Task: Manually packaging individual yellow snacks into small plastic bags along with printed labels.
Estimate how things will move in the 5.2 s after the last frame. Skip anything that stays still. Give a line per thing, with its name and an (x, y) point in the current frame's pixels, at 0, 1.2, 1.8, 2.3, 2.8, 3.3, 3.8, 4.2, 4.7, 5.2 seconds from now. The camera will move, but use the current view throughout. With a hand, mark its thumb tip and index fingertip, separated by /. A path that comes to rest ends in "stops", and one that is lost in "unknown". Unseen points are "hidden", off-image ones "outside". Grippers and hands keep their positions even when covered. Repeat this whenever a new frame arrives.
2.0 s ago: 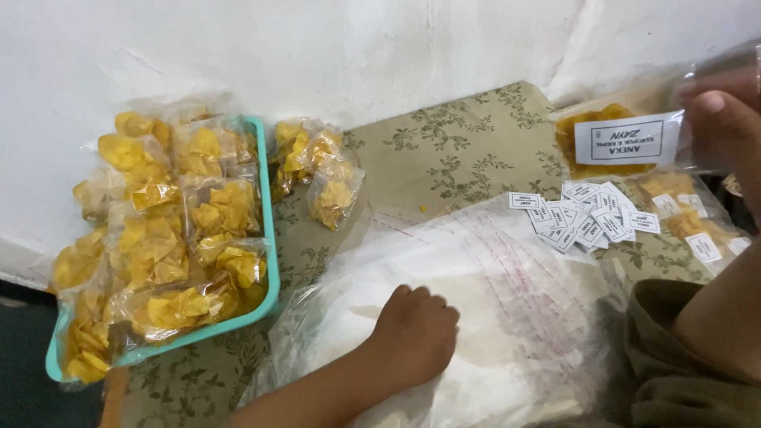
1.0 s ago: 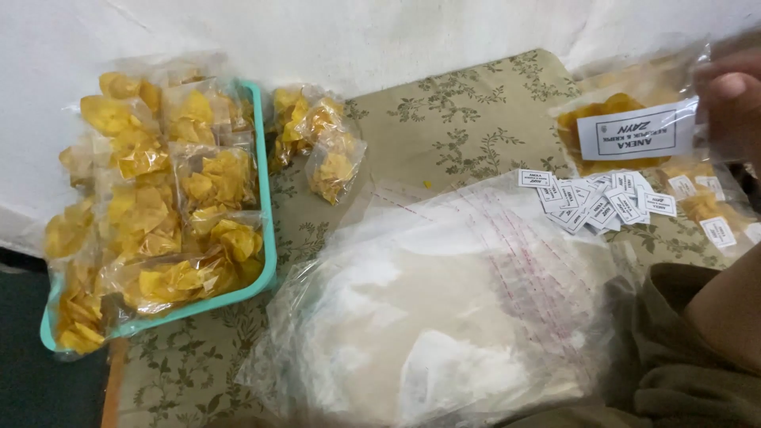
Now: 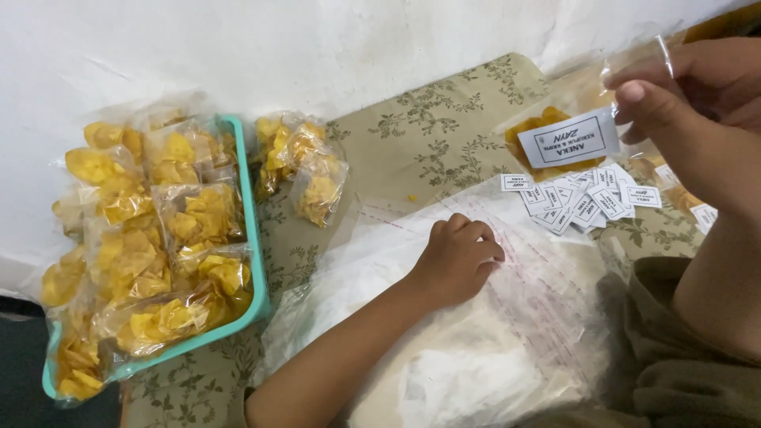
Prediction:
small labeled bag of yellow chips: (568, 138) (566, 165) (560, 165) (556, 168) (564, 161) (557, 162) (570, 156) (509, 259) (516, 218) (479, 354)
large clear plastic bag: (452, 309) (452, 309) (452, 309) (452, 309) (452, 309) (452, 309) (456, 300) (463, 307) (468, 307) (465, 316)
left hand: (492, 263)/(503, 261) outside (396, 322)/(408, 316) outside outside (486, 248)/(505, 220) (478, 239)/(492, 228) (468, 214)/(476, 191) (473, 223)/(480, 205) (477, 223)/(482, 206)
right hand: (620, 83)/(614, 81) (589, 111)/(592, 118) (585, 113)/(583, 116) (581, 114)/(578, 116) (593, 100)/(587, 111) (586, 106)/(585, 116) (601, 97)/(596, 107) (530, 219)/(513, 226) (547, 189)/(531, 182) (488, 331)/(450, 303)

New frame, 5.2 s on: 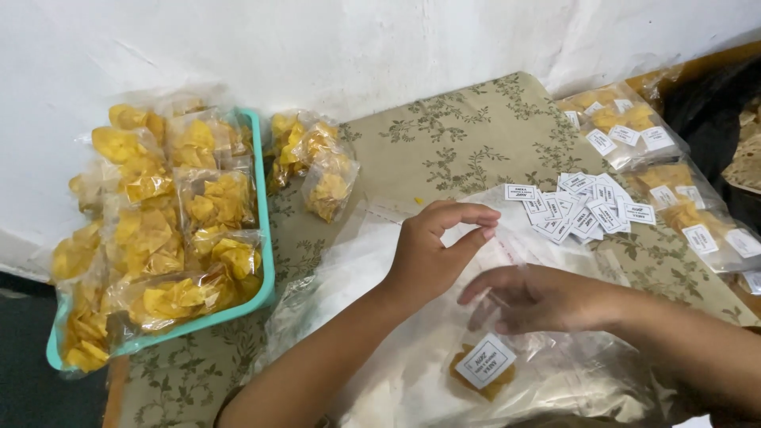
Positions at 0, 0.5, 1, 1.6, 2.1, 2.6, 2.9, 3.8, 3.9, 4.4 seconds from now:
small labeled bag of yellow chips: (484, 360) (486, 329) (523, 319) (531, 290) (580, 218) (525, 297) (553, 292) (498, 341) (509, 360) hidden
large clear plastic bag: (476, 321) (471, 330) (472, 325) (470, 328) (471, 326) (468, 329) (470, 325) (471, 337) stops
left hand: (490, 232)/(495, 217) (451, 226)/(450, 208) (408, 214)/(407, 199) (473, 246)/(478, 239) (468, 245)/(476, 239) (466, 251)/(474, 247) (457, 249)/(463, 246) (488, 263)/(500, 257) (495, 265)/(505, 259) (519, 286)/(555, 279)
right hand: (494, 339)/(457, 309) (503, 310)/(450, 238) (538, 301)/(488, 286) (578, 271)/(557, 218) (643, 206)/(656, 156) (564, 278)/(538, 247) (583, 276)/(547, 242) (537, 314)/(509, 328) (543, 323)/(520, 331) (496, 299)/(502, 308)

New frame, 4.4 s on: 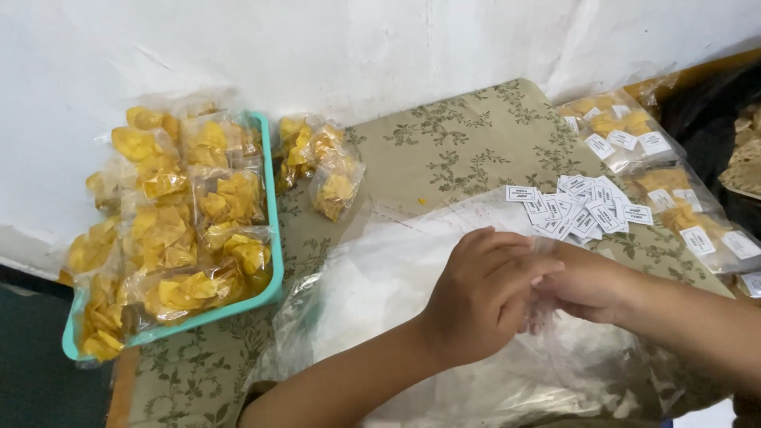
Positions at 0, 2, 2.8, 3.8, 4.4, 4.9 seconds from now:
small labeled bag of yellow chips: hidden (678, 225) (569, 282) (442, 294) (421, 273) (391, 269)
large clear plastic bag: (476, 321) (475, 313) (477, 313) (461, 313) (473, 281) (475, 306)
left hand: (519, 276)/(553, 266) (484, 254)/(499, 255) (496, 263)/(516, 261) (601, 304)/(615, 300) (386, 206)/(350, 167) (396, 291)/(379, 252)
right hand: (496, 291)/(503, 300) (747, 180)/(730, 119) (590, 230)/(571, 215) (449, 289)/(431, 279) (440, 255)/(425, 247) (430, 283)/(420, 273)

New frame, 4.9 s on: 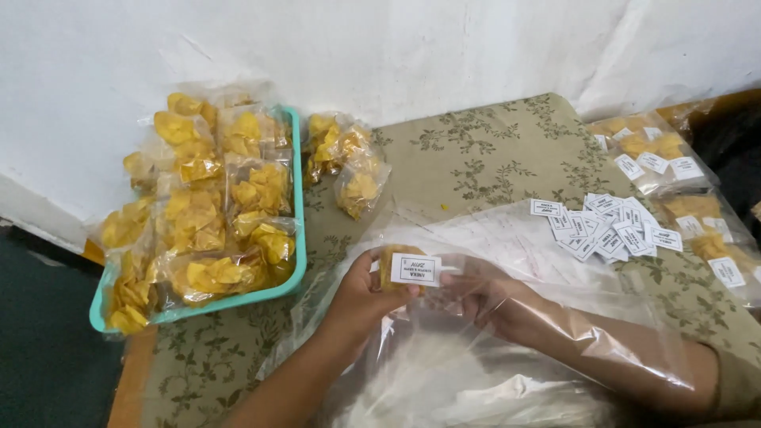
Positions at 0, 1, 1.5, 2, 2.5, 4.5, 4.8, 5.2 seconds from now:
small labeled bag of yellow chips: (411, 270) (387, 327) (391, 320) (388, 337) (392, 355) (374, 349) stops
large clear plastic bag: (493, 315) (467, 341) (464, 327) (456, 346) (460, 375) (473, 327) stops
small clear bag of yellow chips: (360, 188) (360, 188) (360, 188) (360, 188) (360, 188) (358, 210) (375, 219) (495, 394)
left hand: (417, 291)/(401, 253) (389, 361)/(373, 302) (394, 366)/(387, 291) (392, 397)/(383, 318) (393, 417)/(384, 329) outside (315, 307)/(238, 181) (433, 421)/(543, 326)
right hand: (448, 288)/(439, 278) (418, 310)/(405, 308) (430, 296)/(420, 287) (437, 311)/(419, 295) (438, 329)/(417, 316) (364, 191)/(366, 198) (382, 130)/(372, 141) (551, 201)/(535, 190)

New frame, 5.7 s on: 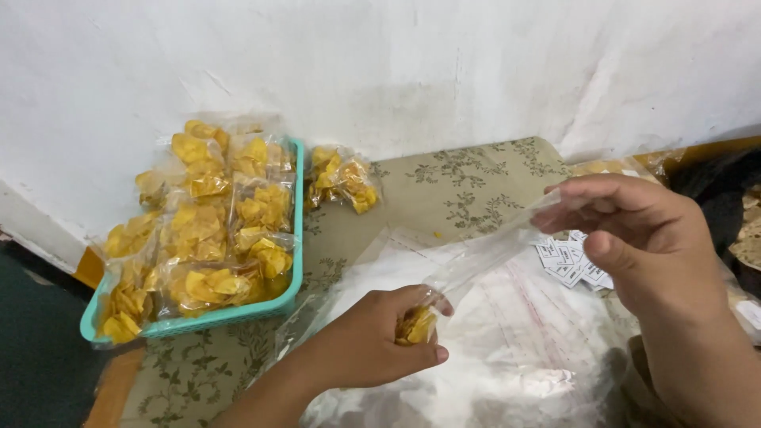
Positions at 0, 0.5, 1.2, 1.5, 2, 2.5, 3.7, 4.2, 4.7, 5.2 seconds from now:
small clear bag of yellow chips: (421, 321) (384, 307) (351, 264) (354, 259) (366, 253) (378, 254) (405, 273) (400, 279) (403, 288) (403, 277)
white printed paper label: hidden hidden hidden hidden (537, 178) (488, 230) (439, 267) (438, 274) (422, 286) (411, 255)
left hand: (441, 351)/(447, 322) (381, 330)/(387, 310) (336, 300)/(349, 237) (347, 291)/(354, 228) (362, 275)/(357, 222) (374, 273)/(366, 223) (424, 305)/(404, 240) (416, 304)/(395, 252) (420, 314)/(405, 276) (426, 289)/(409, 257)
right hand: (579, 239)/(556, 190) (575, 238)/(554, 230) (535, 246)/(544, 233) (557, 233)/(555, 229) (544, 181)/(548, 156) (555, 178)/(555, 257) (466, 258)/(463, 257) (457, 269)/(453, 252) (458, 267)/(449, 264) (566, 179)/(591, 153)

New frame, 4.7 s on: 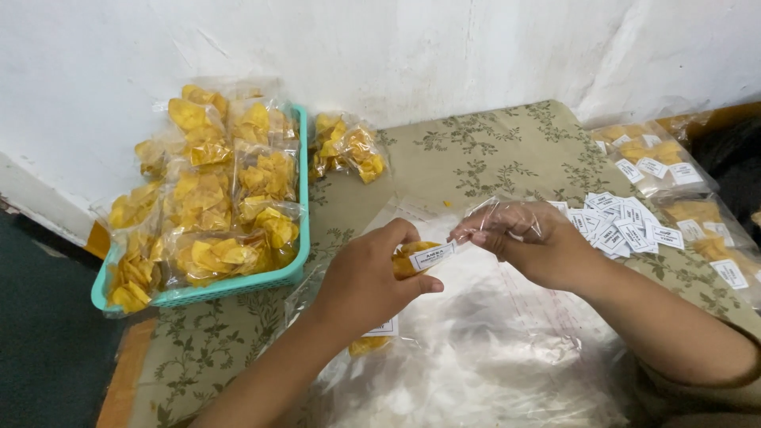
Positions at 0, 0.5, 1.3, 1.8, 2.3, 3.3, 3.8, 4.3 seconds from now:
large clear plastic bag: (470, 327) (470, 327) (470, 327) (470, 327) (470, 327) (478, 303) stops
small clear bag of yellow chips: (415, 257) (414, 245) (412, 265) (448, 290) (578, 140) (584, 194) (579, 223) (574, 257)
white printed paper label: (433, 256) (421, 223) (423, 259) (454, 286) (613, 127) (602, 170) (591, 197) (594, 235)
left hand: (431, 283)/(415, 245) (438, 258)/(420, 226) (403, 227)/(416, 230) (441, 258)/(444, 250) (463, 308)/(436, 319) (438, 259)/(437, 263) (441, 262)/(440, 263) (445, 265)/(443, 266)
right hand: (471, 236)/(461, 232) (593, 139)/(622, 109) (513, 194)/(524, 151) (453, 274)/(461, 291) (625, 105)/(615, 110) (596, 150)/(581, 147) (585, 181)/(556, 185) (590, 220)/(566, 221)

